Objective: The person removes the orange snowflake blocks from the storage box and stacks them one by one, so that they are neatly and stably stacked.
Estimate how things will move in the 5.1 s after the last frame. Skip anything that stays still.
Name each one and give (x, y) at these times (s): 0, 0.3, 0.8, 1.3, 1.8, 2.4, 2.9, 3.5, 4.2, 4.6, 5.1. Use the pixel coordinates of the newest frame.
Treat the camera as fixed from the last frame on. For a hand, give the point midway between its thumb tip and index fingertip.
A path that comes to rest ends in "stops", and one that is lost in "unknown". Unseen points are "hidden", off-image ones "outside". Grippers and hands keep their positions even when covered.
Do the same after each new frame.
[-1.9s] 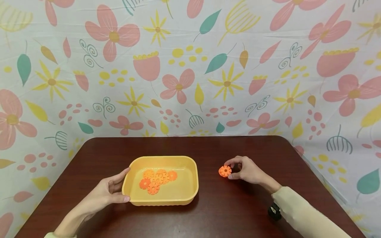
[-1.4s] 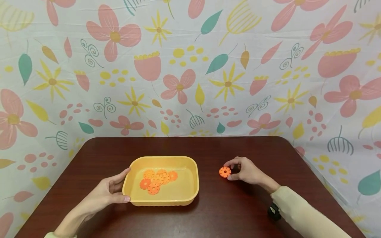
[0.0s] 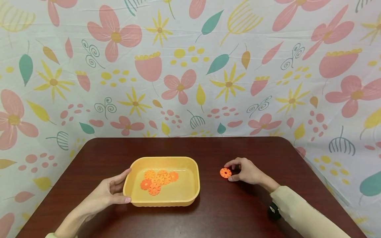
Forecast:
right hand: (232, 174) (232, 174) (233, 173) (231, 169) (222, 169) (205, 172) (183, 178) (168, 184) (163, 187) stops

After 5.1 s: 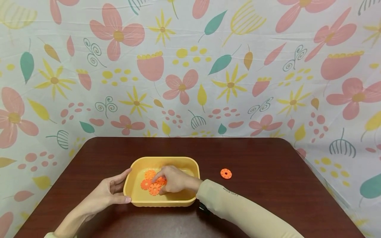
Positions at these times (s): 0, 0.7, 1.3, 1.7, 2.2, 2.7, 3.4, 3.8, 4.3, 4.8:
orange snowflake block: (155, 190) (156, 190) (157, 192) (157, 191) (158, 188) (160, 184) (170, 178) (178, 174) (191, 172) (204, 171)
right hand: (162, 190) (164, 190) (164, 192) (163, 191) (165, 189) (167, 186) (176, 179) (185, 175) (198, 172) (211, 171)

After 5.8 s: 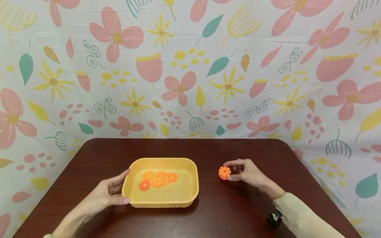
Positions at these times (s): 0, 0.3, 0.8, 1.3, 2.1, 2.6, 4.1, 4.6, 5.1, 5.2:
right hand: (232, 172) (234, 172) (233, 173) (232, 173) (231, 174) (231, 174) (221, 173) (209, 172) (195, 173) (192, 173)

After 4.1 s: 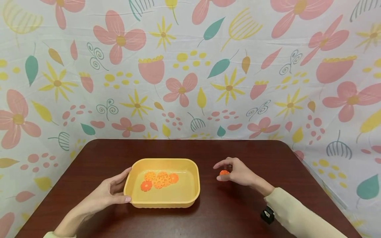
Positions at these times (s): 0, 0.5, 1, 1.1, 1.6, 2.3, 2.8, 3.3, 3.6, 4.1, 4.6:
right hand: (222, 174) (210, 173) (196, 173) (193, 174) (182, 175) (170, 179) (167, 181) (166, 183) (165, 183) stops

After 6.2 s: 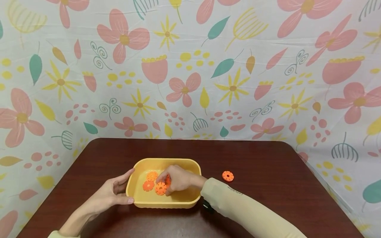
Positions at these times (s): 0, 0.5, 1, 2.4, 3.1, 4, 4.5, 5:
orange snowflake block: (161, 188) (160, 188) (161, 183) (181, 175) (199, 174) (225, 172) (231, 172) (230, 174)
right hand: (167, 190) (166, 189) (168, 184) (187, 177) (204, 175) (231, 173) (238, 173) (237, 174)

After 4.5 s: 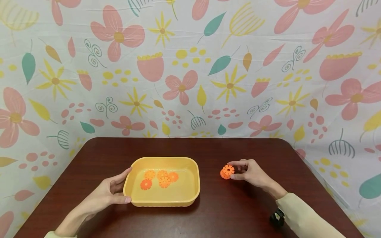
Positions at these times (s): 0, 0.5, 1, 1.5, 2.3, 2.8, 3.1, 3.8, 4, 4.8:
right hand: (235, 171) (235, 172) (233, 173) (233, 173) (233, 174) (232, 173) (228, 172) (211, 170) (206, 169) (187, 172)

